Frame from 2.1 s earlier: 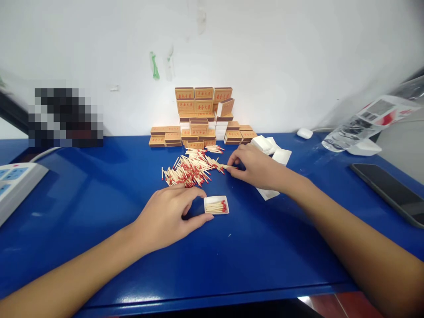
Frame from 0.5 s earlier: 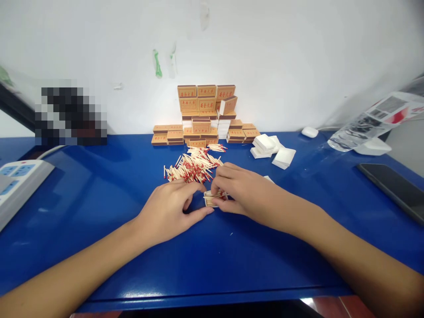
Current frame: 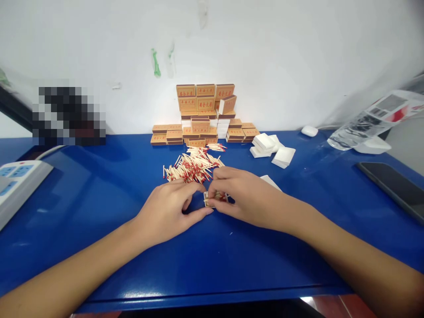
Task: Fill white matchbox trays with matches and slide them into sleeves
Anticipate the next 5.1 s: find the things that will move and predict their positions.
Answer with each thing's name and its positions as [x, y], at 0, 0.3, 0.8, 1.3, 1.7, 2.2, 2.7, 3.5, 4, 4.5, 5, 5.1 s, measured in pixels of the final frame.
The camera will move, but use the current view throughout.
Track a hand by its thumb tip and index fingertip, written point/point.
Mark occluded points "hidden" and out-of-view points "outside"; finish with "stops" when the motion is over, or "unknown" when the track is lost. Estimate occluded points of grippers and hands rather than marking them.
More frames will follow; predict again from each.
red-tipped match: hidden [244, 209] [244, 209] [244, 209] [241, 205] [237, 200] [243, 199] [234, 173] [235, 174] [235, 178] stops
red-tipped match: hidden hidden [234, 169] [234, 169] [234, 169] [234, 169] [234, 169] [234, 169] [235, 172] [235, 178] stops
right hand: [211, 201]/[213, 204] [223, 194]/[222, 197] [241, 198]/[244, 201] [226, 190]/[229, 194] [221, 192]/[222, 196] [241, 203]/[250, 201] [248, 196]/[239, 198] [237, 172]/[239, 168] [239, 178]/[242, 179] [241, 181]/[244, 182] stops

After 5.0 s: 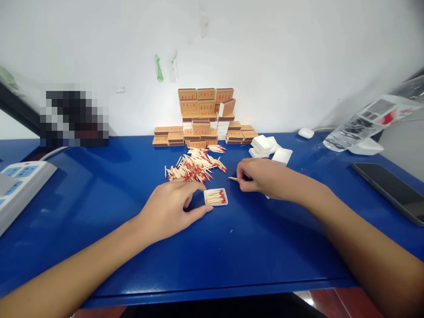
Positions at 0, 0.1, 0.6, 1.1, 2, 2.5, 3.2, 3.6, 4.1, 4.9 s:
red-tipped match: [234, 178] [234, 178] [215, 196] [215, 196] hidden hidden hidden hidden hidden hidden
red-tipped match: [234, 178] [234, 178] [215, 196] [215, 196] hidden hidden hidden hidden hidden hidden
small bunch of red-tipped matches: hidden hidden hidden hidden [217, 164] [224, 165] [227, 165] [233, 169] stops
right hand: [243, 183]/[245, 184] [242, 183]/[244, 184] [221, 194]/[221, 200] [218, 198]/[218, 200] [216, 170]/[222, 168] [230, 170]/[232, 169] [230, 164]/[232, 168] [236, 166]/[240, 168] [235, 168]/[240, 171] [241, 174]/[242, 175]

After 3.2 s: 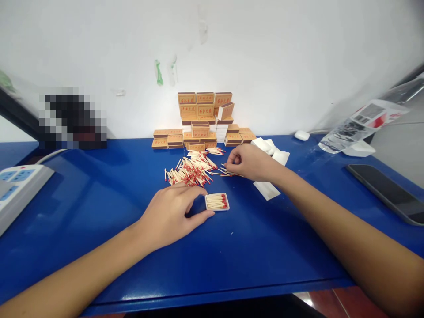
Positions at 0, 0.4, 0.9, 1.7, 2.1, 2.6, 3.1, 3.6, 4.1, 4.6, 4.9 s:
small bunch of red-tipped matches: [227, 168] [233, 171] [233, 171] [232, 174] [217, 195] [218, 200] [218, 200] hidden hidden hidden hidden
right hand: [230, 167]/[232, 171] [236, 168]/[239, 170] [235, 171]/[239, 173] [241, 177]/[242, 178] [224, 197]/[227, 198] [230, 192]/[233, 195] [234, 194]/[239, 198] [222, 197]/[224, 200] [222, 201]/[224, 205] stops

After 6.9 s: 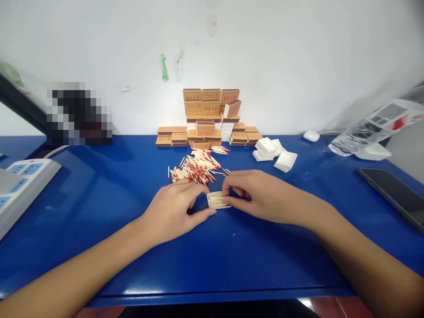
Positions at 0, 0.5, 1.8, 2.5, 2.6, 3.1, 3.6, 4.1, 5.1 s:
red-tipped match: hidden hidden [234, 174] [231, 172] [231, 172] [231, 175] [232, 175] [233, 172] [222, 196]
right hand: [228, 199]/[231, 202] [227, 195]/[227, 200] [241, 171]/[240, 174] [235, 172]/[238, 175] [236, 172]/[238, 174] [237, 174]/[239, 178] [237, 172]/[240, 177] [239, 173]/[241, 176] [235, 196]/[235, 195]

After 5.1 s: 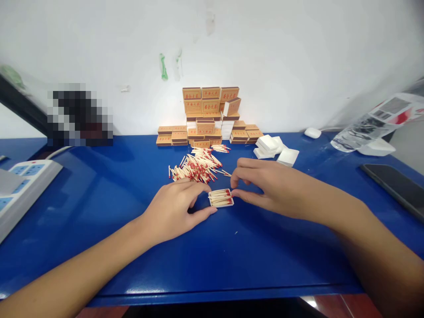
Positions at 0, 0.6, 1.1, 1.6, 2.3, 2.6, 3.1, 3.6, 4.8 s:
pair of red-tipped matches: [225, 173] [225, 173] [225, 173] [225, 173] [229, 174] [227, 174] [233, 175] [229, 196] [222, 198]
right hand: [236, 193]/[236, 192] [234, 197]/[234, 201] [220, 199]/[221, 201] [239, 170]/[239, 169] [238, 171]/[240, 174] [235, 174]/[240, 177] [244, 175]/[248, 178] [236, 194]/[244, 198] [227, 183]/[230, 188]

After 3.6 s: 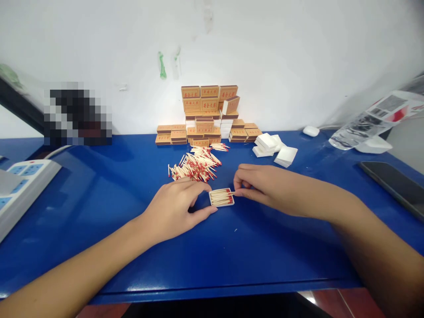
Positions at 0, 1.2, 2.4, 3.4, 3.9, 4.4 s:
red-tipped match: hidden hidden [254, 174] [229, 177] [219, 192] [220, 194]
right hand: [235, 192]/[243, 196] [226, 182]/[229, 186] [256, 170]/[263, 177] [231, 180]/[235, 180] [223, 193]/[225, 193] [230, 191]/[228, 193]

